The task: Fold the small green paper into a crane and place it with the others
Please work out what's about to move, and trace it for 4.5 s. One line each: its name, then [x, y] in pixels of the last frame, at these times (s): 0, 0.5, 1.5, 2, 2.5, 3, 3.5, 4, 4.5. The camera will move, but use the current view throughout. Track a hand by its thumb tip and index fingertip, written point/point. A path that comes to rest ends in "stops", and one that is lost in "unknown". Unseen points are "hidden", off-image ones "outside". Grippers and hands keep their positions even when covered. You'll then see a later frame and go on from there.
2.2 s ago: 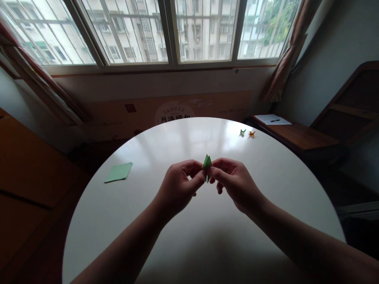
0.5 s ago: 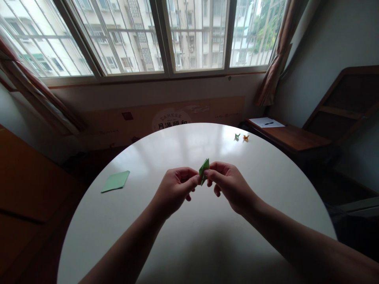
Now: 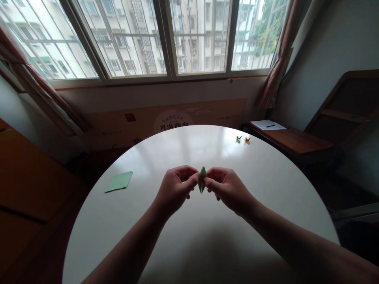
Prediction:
partly folded green origami paper: [202, 179] [204, 174] [197, 171] stops
right hand: [201, 182]/[202, 185] [202, 176]/[202, 180] [203, 173]/[201, 175] [203, 177]/[203, 172] [207, 179]/[204, 173] [206, 179]/[204, 173] [207, 179]/[205, 173] [206, 180]/[203, 174] [205, 182]/[201, 176]

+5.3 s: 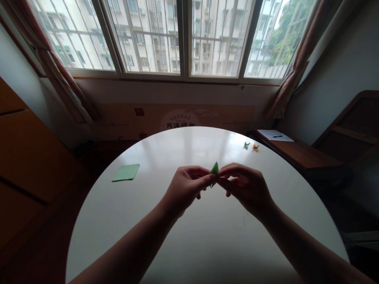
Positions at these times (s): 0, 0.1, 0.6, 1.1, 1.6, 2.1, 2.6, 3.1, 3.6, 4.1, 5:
left hand: [222, 179]/[217, 180] [222, 178]/[218, 181] [220, 176]/[217, 181] [218, 174]/[220, 183] [211, 171]/[219, 181] [216, 176]/[215, 170] [213, 171]/[208, 166] [216, 171]/[205, 174] [220, 175]/[212, 181] [213, 174]/[213, 170] [216, 178]/[218, 177]
right hand: [218, 183]/[218, 177] [219, 182]/[218, 176] [218, 179]/[217, 173] [216, 179]/[217, 172] [210, 182]/[212, 172] [213, 178]/[215, 164] [210, 180]/[209, 176] [214, 178]/[211, 173] [215, 174]/[211, 173] [216, 174]/[211, 172] [217, 176]/[213, 175]

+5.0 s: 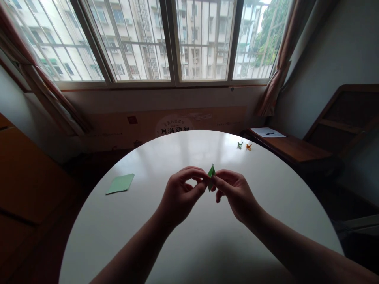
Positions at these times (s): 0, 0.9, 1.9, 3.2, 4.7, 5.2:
left hand: [209, 182]/[211, 181] [211, 180]/[208, 177] [214, 184]/[211, 184] [212, 181]/[210, 187] [208, 178]/[208, 187] [210, 187]/[211, 192]
right hand: [210, 180]/[207, 179] [211, 179]/[207, 177] [212, 182]/[210, 183] stops

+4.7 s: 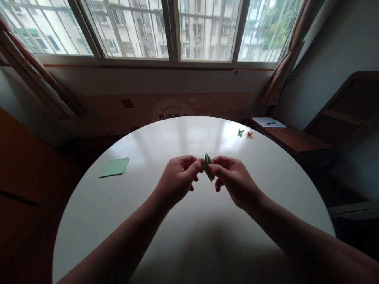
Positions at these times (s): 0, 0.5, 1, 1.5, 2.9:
partly folded green origami paper: [208, 166] [207, 165] [209, 163] [203, 169] [192, 165]
left hand: [205, 163]/[205, 172] [207, 172]/[208, 177] [209, 171]/[210, 176] [205, 163]/[204, 168] [193, 164]/[192, 165]

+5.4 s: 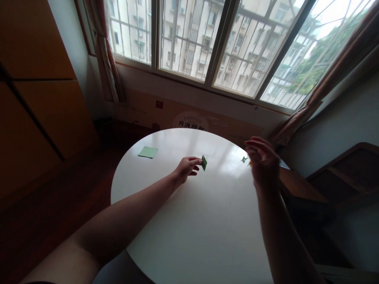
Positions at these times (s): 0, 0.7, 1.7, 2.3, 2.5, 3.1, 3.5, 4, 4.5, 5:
partly folded green origami paper: [204, 163] [211, 164] [211, 171] [208, 177] [209, 177] [210, 173] [209, 172] [209, 171] [212, 163] [210, 162]
left hand: [203, 162]/[203, 163] [209, 165]/[210, 168] [209, 176]/[210, 176] [203, 180]/[204, 182] [203, 178]/[203, 179] [212, 172]/[209, 174] [211, 171]/[208, 173] [209, 168]/[208, 171] [214, 168]/[214, 171] [212, 167]/[214, 169]
right hand: [243, 149]/[243, 144] [208, 167]/[207, 170] [212, 177]/[212, 179] [211, 184]/[210, 185] [211, 182]/[211, 184] [210, 176]/[209, 178] [211, 171]/[209, 173] [211, 171]/[210, 173] [215, 166]/[214, 166] [214, 167]/[213, 163]

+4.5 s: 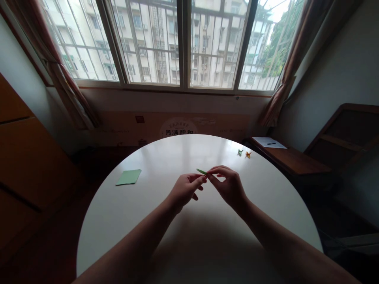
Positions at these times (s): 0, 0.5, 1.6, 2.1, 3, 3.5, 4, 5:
left hand: [207, 178]/[208, 182] [204, 178]/[207, 179] [204, 179]/[203, 181] [205, 179]/[200, 176] [202, 177]/[202, 179] stops
right hand: [208, 175]/[207, 175] [206, 177]/[205, 173] [204, 179]/[203, 180] [203, 181]/[201, 180] [202, 179]/[201, 180] [203, 179]/[203, 181] [203, 179]/[201, 179] [203, 180]/[203, 182]

